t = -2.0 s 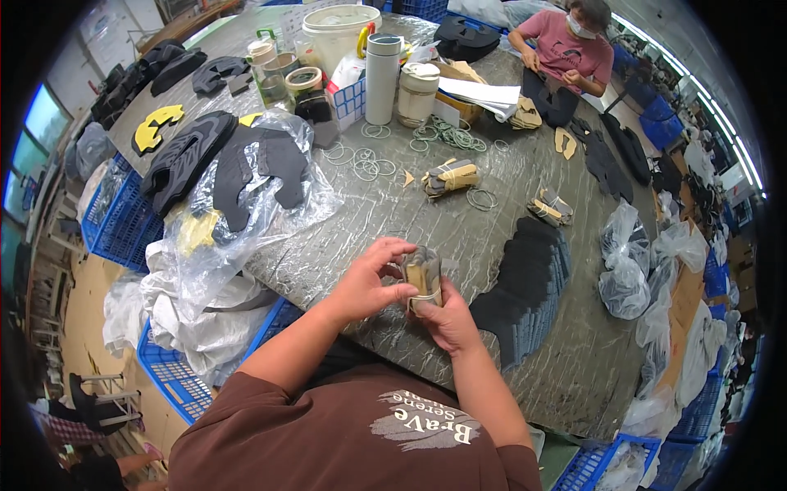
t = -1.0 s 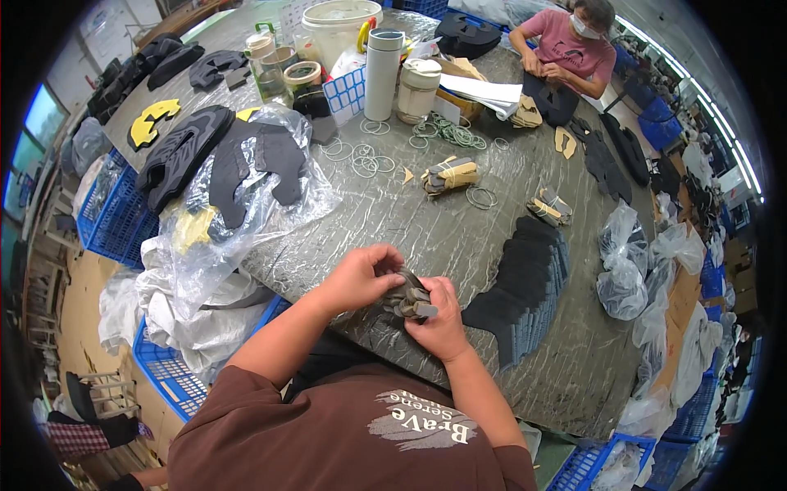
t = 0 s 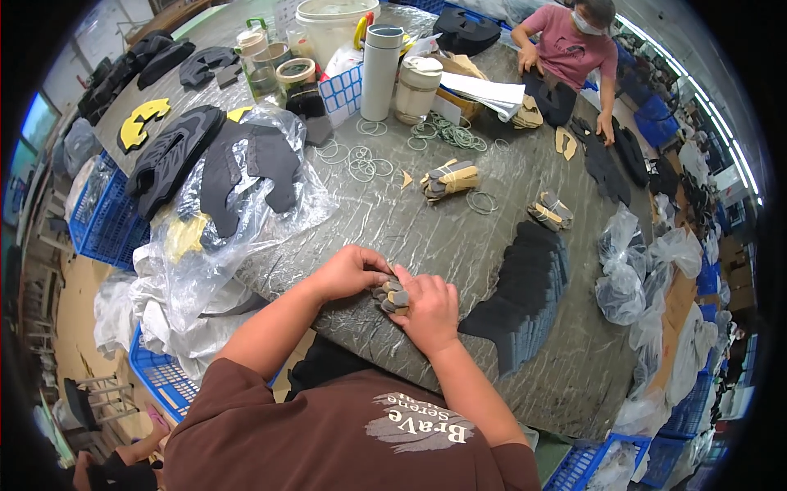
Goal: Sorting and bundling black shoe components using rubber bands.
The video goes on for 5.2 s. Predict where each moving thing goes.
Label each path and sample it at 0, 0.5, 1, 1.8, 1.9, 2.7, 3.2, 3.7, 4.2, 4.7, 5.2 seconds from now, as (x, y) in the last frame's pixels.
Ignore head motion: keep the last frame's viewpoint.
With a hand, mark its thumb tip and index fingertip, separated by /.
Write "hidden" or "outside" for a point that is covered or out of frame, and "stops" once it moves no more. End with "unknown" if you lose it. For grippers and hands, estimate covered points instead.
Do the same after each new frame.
rubber-banded bundle of gray and tan strips: (392, 296) (392, 292) (385, 292) (399, 294) (401, 297) (404, 297) (436, 245) stops
small stack of paper-backed gray strips: hidden hidden hidden hidden hidden (366, 246) (380, 297) (391, 310) (394, 302) (408, 294) (423, 286)
left hand: (383, 282)/(388, 279) (376, 280)/(381, 274) (360, 267)/(366, 264) (377, 278)/(384, 274) (378, 281)/(385, 277) (343, 246)/(350, 237) (365, 301)/(376, 288) (373, 320)/(388, 286) (382, 305)/(389, 275) (391, 323)/(407, 301) (426, 269)/(425, 248)
right hand: (395, 311)/(398, 269) (389, 310)/(392, 265) (386, 311)/(383, 271) (395, 314)/(397, 276) (396, 317)/(396, 280) (399, 308)/(404, 275) (385, 310)/(393, 273) (399, 323)/(402, 291) (407, 318)/(411, 290) (410, 323)/(411, 296) (452, 323)/(472, 295)

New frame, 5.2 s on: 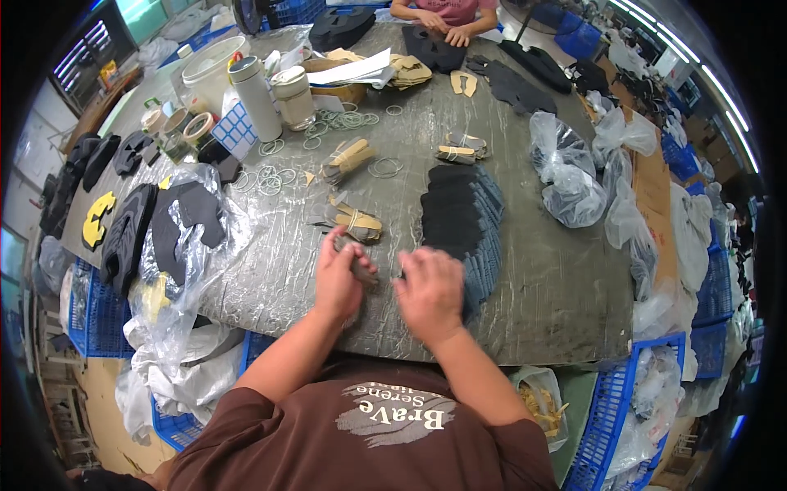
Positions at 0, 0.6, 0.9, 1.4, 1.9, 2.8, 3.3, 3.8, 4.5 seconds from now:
small stack of paper-backed gray strips: (358, 264) (407, 323) (411, 332) (391, 314) (354, 329) hidden hidden hidden hidden
gray adhesive strip: hidden hidden hidden (425, 350) (407, 306) (414, 313) (420, 311) hidden hidden
left hand: (352, 247)/(348, 228) (404, 335)/(422, 305) (405, 344)/(429, 315) (398, 322)/(404, 309) (381, 301)/(377, 301) (393, 309)/(389, 307) (393, 309)/(395, 305) (475, 332)/(469, 290) (472, 325)/(472, 296)
right hand: (397, 289)/(404, 254) (419, 331)/(418, 324) (417, 336)/(414, 334) (428, 335)/(427, 333) (454, 328)/(457, 323) (435, 338)/(436, 335) (446, 328)/(456, 312) (479, 309)/(481, 298) (459, 316)/(451, 304)

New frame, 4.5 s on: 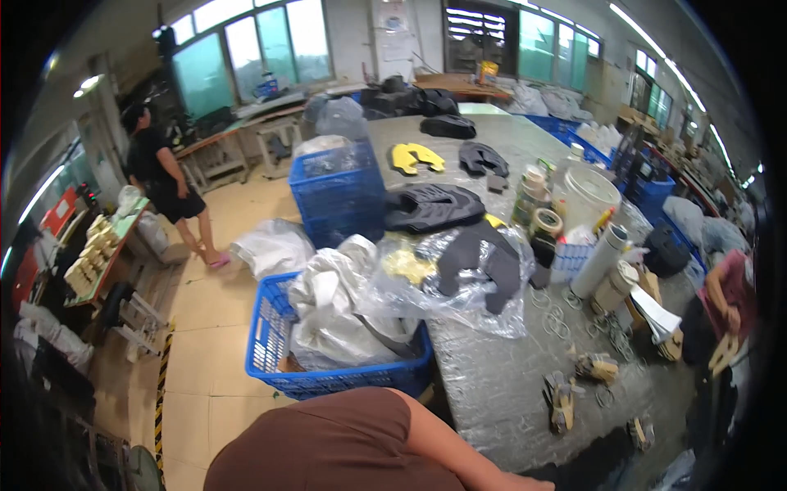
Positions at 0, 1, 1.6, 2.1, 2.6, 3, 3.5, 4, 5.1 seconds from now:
small stack of paper-backed gray strips: hidden (479, 441) (471, 456) (472, 470) (472, 484) hidden hidden hidden hidden
gray adhesive strip: hidden (525, 460) (514, 485) (514, 486) outside stops
gray adhesive strip: hidden hidden hidden hidden hidden hidden hidden (531, 486) (515, 482)
left hand: outside (515, 442)/(515, 439) (508, 468)/(504, 466) (506, 467)/(508, 462) (507, 482)/(517, 478) outside outside (518, 469)/(519, 464) (506, 464)/(505, 460)

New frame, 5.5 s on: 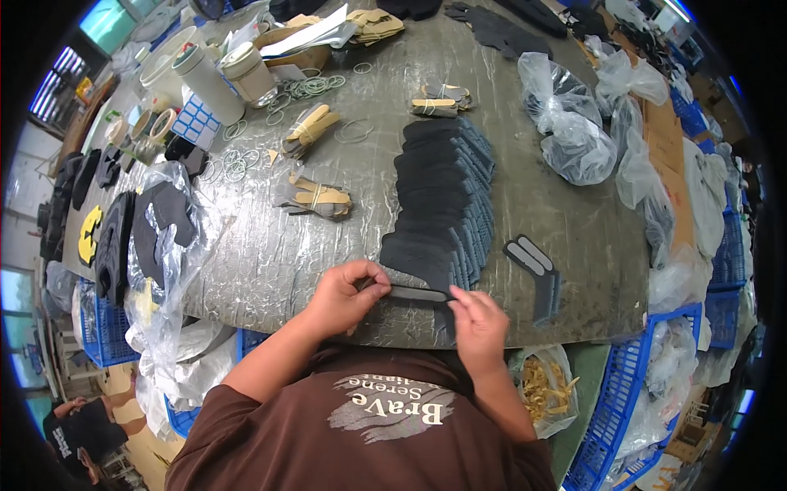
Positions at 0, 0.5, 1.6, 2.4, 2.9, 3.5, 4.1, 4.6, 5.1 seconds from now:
small stack of paper-backed gray strips: hidden hidden (330, 321) (343, 331) (352, 337) (377, 323) (406, 307) (334, 313) (346, 323)
gray adhesive strip: (418, 295) (513, 266) (513, 266) (513, 266) (513, 266) hidden hidden hidden hidden
gray adhesive strip: hidden hidden (390, 285) (398, 295) (423, 305) (513, 266) stops
gray adhesive strip: hidden hidden hidden hidden hidden hidden hidden (391, 271) (402, 284)
black L-shaped shoe piece: (438, 306) (535, 287) (535, 287) (535, 287) (535, 287) hidden hidden hidden hidden
black L-shaped shoe piece: hidden (425, 304) (415, 305) (415, 305) (449, 321) (536, 288) stops
wad of tan backing paper: hidden (488, 325) hidden hidden hidden hidden (433, 329) (472, 319) hidden
left hand: (384, 288)/(385, 281) (418, 309)/(421, 268) (361, 274)/(359, 279) (374, 287)/(369, 289) (383, 295)/(377, 292) (428, 359)/(432, 285) (410, 321)/(422, 300) (359, 265)/(358, 265) (378, 280)/(376, 281)
right hand: (456, 305)/(460, 288) (504, 303)/(492, 296) (439, 317)/(442, 312) (424, 329)/(423, 324) (467, 313)/(470, 306) (405, 324)/(404, 320) (405, 329)/(404, 324) (463, 295)/(471, 294) (427, 312)/(426, 304)

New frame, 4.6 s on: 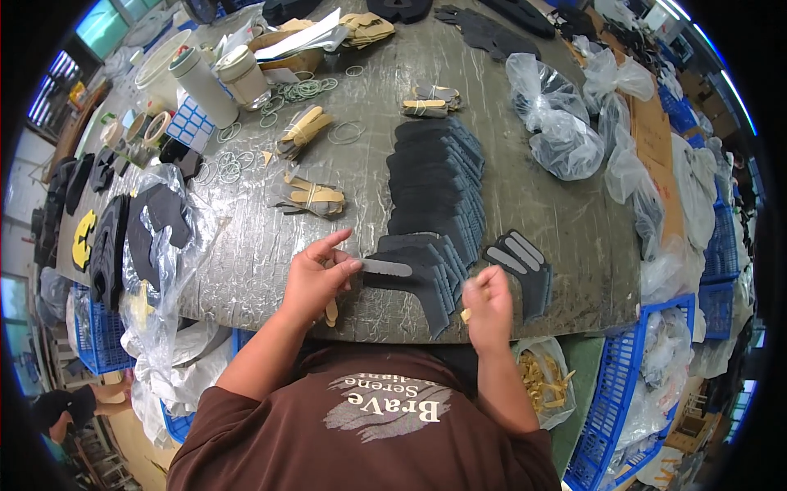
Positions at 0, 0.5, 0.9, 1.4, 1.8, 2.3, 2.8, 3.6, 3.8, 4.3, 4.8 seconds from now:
gray adhesive strip: (386, 268) (397, 280) (396, 280) (434, 285) (504, 266) (504, 266) (504, 266) (504, 266) (504, 266) (504, 266) hidden
gray adhesive strip: hidden hidden hidden hidden hidden hidden (441, 329) (390, 276) (389, 276) (400, 277) (500, 263)
black L-shaped shoe piece: (421, 286) (421, 286) (421, 286) (458, 297) (526, 287) (526, 287) (526, 287) (526, 287) (526, 287) (526, 287) hidden
black L-shaped shoe piece: hidden hidden hidden hidden hidden (413, 274) (413, 274) (413, 274) (413, 274) (428, 282) (522, 282)
wad of tan backing paper: (467, 313) hidden hidden hidden hidden (418, 321) (440, 306) hidden hidden hidden (492, 309)
left hand: (355, 262)/(354, 262) (374, 277)/(371, 278) (372, 275)/(368, 275) (389, 286)/(389, 277) (415, 328)/(416, 270) (416, 358)/(425, 282) (389, 299)/(390, 295) (365, 276)/(362, 278) (366, 276)/(362, 278) (369, 278)/(364, 276) (419, 311)/(419, 292)
right hand: (458, 289)/(466, 289) (422, 308)/(422, 300) (423, 311)/(420, 303) (466, 297)/(469, 287) (430, 312)/(427, 305) (393, 320)/(389, 322) (446, 292)/(442, 292) (428, 305)/(425, 297) (426, 307)/(424, 302) (437, 296)/(434, 281) (513, 283)/(495, 285)

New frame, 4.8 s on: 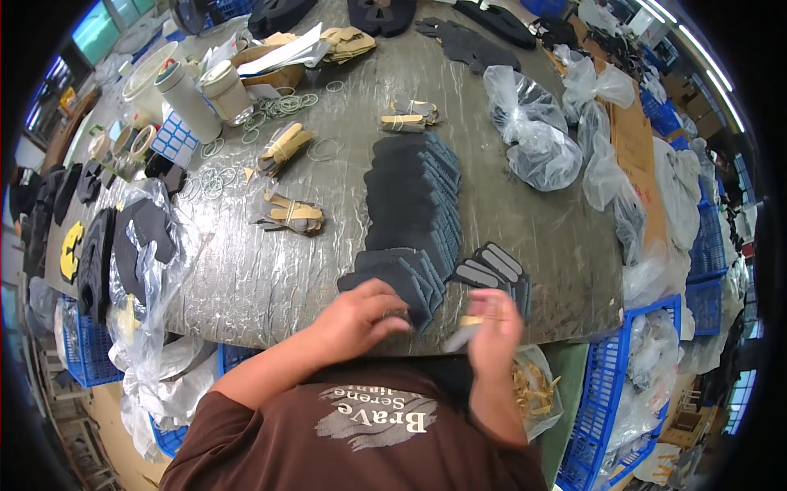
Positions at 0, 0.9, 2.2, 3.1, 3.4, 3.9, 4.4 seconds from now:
small stack of paper-backed gray strips: hidden (327, 360) (326, 363) (303, 333) (295, 337) (311, 342) (310, 344)
gray adhesive strip: (460, 338) (377, 329) (379, 341) (364, 296) (353, 296) (370, 306) (369, 306)
wad of tan backing paper: (471, 320) (419, 328) (415, 336) hidden hidden hidden hidden
left hand: (398, 325)/(398, 306) (375, 330)/(397, 304) (381, 342)/(401, 314) (334, 294)/(330, 290) (325, 294)/(321, 290) (347, 301)/(343, 302) (346, 302)/(342, 301)
right hand: (492, 295)/(474, 297) (397, 317)/(396, 319) (399, 325)/(396, 319) (542, 389)/(543, 386) (560, 350)/(565, 344) (394, 344)/(394, 325) (396, 342)/(393, 330)

